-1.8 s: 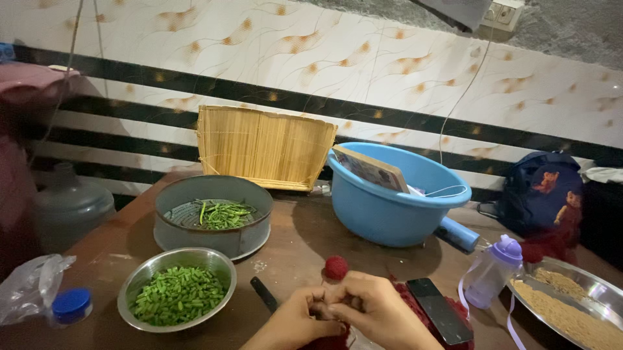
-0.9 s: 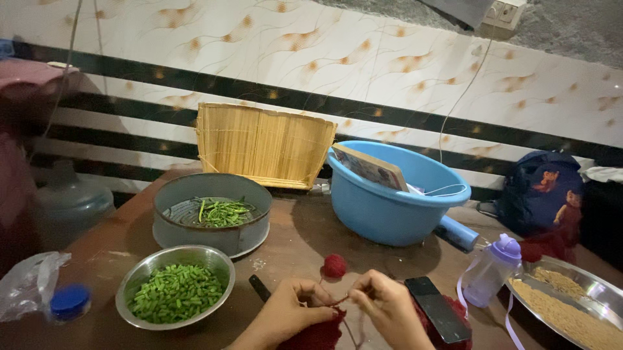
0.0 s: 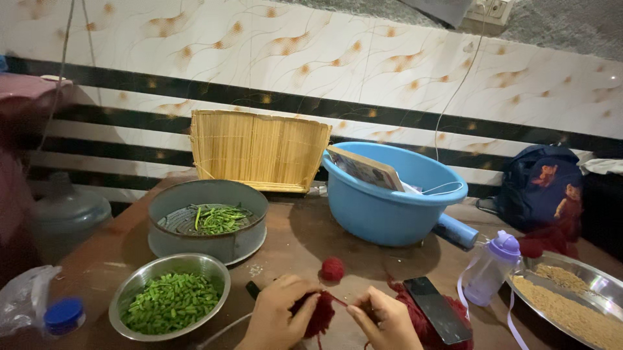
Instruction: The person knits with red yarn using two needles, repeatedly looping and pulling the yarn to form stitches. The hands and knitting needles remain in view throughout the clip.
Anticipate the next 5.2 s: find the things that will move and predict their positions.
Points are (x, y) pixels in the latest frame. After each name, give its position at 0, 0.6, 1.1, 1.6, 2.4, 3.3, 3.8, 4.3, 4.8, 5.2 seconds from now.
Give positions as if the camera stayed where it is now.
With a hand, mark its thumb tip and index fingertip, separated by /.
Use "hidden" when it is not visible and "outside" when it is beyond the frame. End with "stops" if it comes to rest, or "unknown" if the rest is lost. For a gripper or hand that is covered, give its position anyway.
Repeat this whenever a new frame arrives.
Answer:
red knitted piece: (317, 313) (321, 327) (329, 325) (328, 323) (320, 321) (318, 334) (322, 334) (333, 346) (335, 344) (338, 341)
left hand: (315, 299)/(318, 289) (320, 306)/(326, 299) (325, 304)/(332, 295) (322, 302)/(326, 294) (318, 299)/(324, 294) (322, 311)/(327, 306) (326, 313)/(326, 307) (333, 343)/(321, 314) (333, 343)/(333, 312) (333, 339)/(329, 311)
right hand: (350, 309)/(359, 308) (348, 318)/(344, 292) (352, 310)/(345, 293) (352, 310)/(347, 293) (354, 315)/(340, 299) (362, 313)/(352, 302) (350, 321)/(344, 311) (336, 302)/(337, 292) (326, 297)/(324, 295) (343, 301)/(342, 295)

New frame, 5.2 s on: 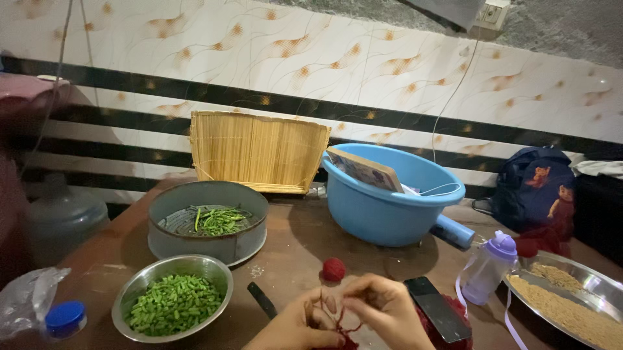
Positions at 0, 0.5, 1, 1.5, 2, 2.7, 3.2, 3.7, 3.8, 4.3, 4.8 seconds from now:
red knitted piece: (344, 341) (324, 321) (325, 313) (324, 314) (325, 333) (323, 331) (324, 334) (334, 342) (344, 345) (336, 330) (323, 314)
metal knitting needle: hidden (315, 296) (241, 327) (238, 327) (274, 316) (315, 304) hidden hidden hidden hidden (238, 330)
left hand: (339, 340)/(334, 312) (326, 302)/(318, 286) (324, 299)/(320, 283) (321, 298)/(321, 289) (326, 309)/(326, 308) (324, 308)/(330, 305) (328, 309)/(330, 307) (337, 329)/(334, 308) (341, 340)/(331, 314) (335, 321)/(329, 296) (318, 297)/(318, 286)
right hand: (348, 302)/(346, 295) (355, 312)/(344, 307) (358, 316)/(345, 303) (360, 314)/(351, 310) (354, 325)/(350, 320) (359, 322)/(351, 310) (349, 327)/(351, 319) (373, 295)/(373, 298) (366, 296)/(367, 301) (370, 294)/(372, 296) (357, 307)/(360, 308)

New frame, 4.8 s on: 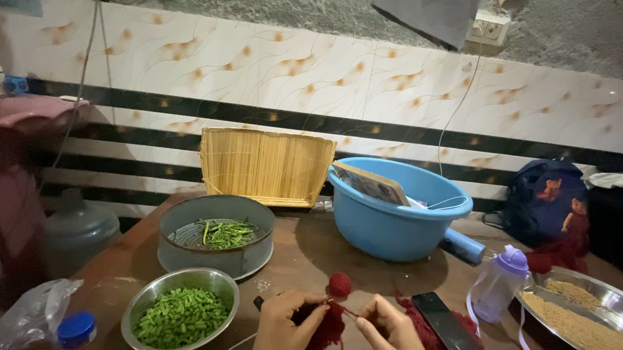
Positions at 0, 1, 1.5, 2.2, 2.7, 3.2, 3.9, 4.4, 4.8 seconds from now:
red knitted piece: (328, 327) (336, 335) (333, 335) (321, 343) (324, 349) outside outside outside (332, 343)
metal knitting needle: (347, 310) (344, 307) (343, 305) (336, 314) (340, 319) (336, 312) (334, 315) (335, 312) (336, 311)
left hand: (323, 309)/(322, 298) (327, 320)/(335, 308) (327, 313)/(330, 308) (326, 317)/(330, 315) (331, 326)/(330, 321) (339, 339)/(333, 329) (338, 340)/(323, 318) (338, 339)/(320, 317) (332, 324)/(324, 303)
right hand: (362, 320)/(365, 322) (360, 323)/(348, 309) (359, 324)/(351, 308) (364, 345)/(349, 322) (354, 338)/(353, 320) (361, 310)/(364, 318) (351, 320)/(359, 318) (330, 316)/(336, 319) (347, 317)/(350, 321)

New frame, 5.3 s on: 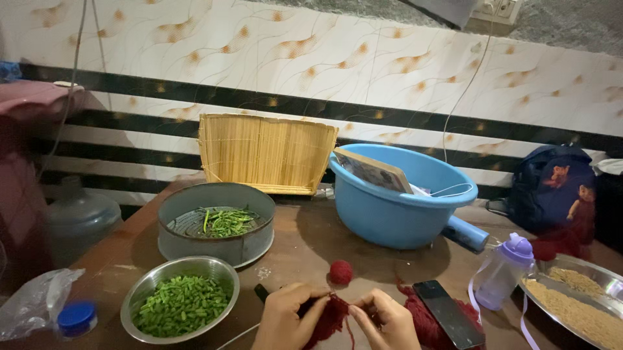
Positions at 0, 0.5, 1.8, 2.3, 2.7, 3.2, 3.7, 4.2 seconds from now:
red knitted piece: (329, 319) (326, 327) (337, 323) (324, 330) (324, 331) (323, 333) outside (324, 336)
metal knitting needle: (240, 334) hidden hidden (316, 301) (244, 332) (269, 323) (293, 315) (315, 307)
metal knitting needle: (343, 301) (341, 304) (344, 292) (337, 300) (343, 302) (337, 302) (346, 333) (344, 324)
left hand: (324, 299)/(325, 290) (325, 303)/(330, 302) (327, 308)/(340, 295) (325, 305)/(330, 300) (325, 309)/(330, 302) (327, 310)/(325, 306) (341, 338)/(325, 314) (331, 312)/(326, 285)
right hand: (355, 308)/(358, 306) (352, 315)/(354, 316) (363, 328)/(352, 291) (357, 320)/(342, 305) (360, 321)/(346, 307) (357, 323)/(353, 316) (343, 300)/(337, 294) (353, 311)/(352, 301)

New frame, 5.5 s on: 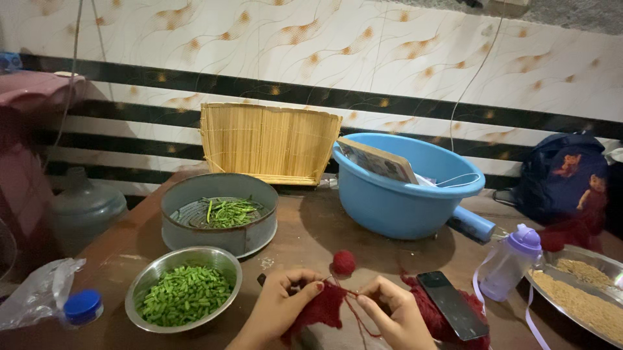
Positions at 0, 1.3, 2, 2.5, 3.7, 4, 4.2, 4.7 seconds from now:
red knitted piece: (319, 308) (331, 300) (323, 304) (321, 312) (331, 333) (326, 325) (323, 314) (323, 299)
metal knitting needle: (304, 284) hidden hidden hidden (246, 333) (240, 337) (242, 333) (234, 318)
metal knitting needle: (349, 292) (340, 271) (336, 282) (339, 285) (348, 319) (349, 321) (349, 310) (340, 285)
left hand: (321, 287)/(328, 286) (321, 287)/(329, 280) (320, 282)/(324, 281) (326, 289)/(329, 286) (340, 317)/(328, 290) (335, 306)/(324, 281) (327, 291)/(319, 270) (323, 285)/(318, 275)
right hand: (361, 298)/(361, 301) (356, 299)/(346, 275) (355, 303)/(343, 285) (350, 304)/(344, 288) (328, 286)/(327, 286) (351, 286)/(350, 275) (348, 291)/(349, 296) (350, 294)/(357, 298)

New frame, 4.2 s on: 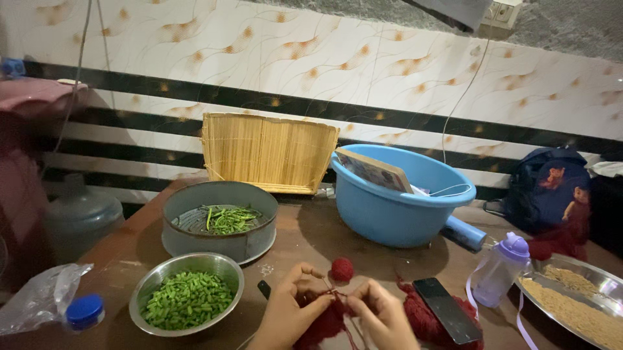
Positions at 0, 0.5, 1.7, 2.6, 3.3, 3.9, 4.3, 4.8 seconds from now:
red knitted piece: (326, 322) (326, 307) (330, 314) (326, 321) (322, 329) (338, 342) (334, 339) (327, 311)
metal knitting needle: (247, 340) (239, 325) hidden (317, 295) (286, 319) (257, 342) (252, 349) (249, 329)
metal knitting needle: (350, 318) (342, 294) (341, 285) (340, 297) (342, 303) (356, 336) (356, 337) (343, 295)
left hand: (330, 298)/(322, 278) (326, 292)/(321, 283) (323, 298)/(334, 284) (327, 296)/(333, 295) (332, 305)/(330, 297) (345, 326)/(329, 304) (341, 318)/(327, 295) (328, 293)/(321, 279)
right hand: (350, 300)/(351, 304) (352, 302)/(358, 306) (356, 308)/(344, 286) (363, 314)/(347, 302) (351, 315)/(348, 310) (351, 294)/(351, 284) (358, 294)/(356, 281) (354, 301)/(353, 307)

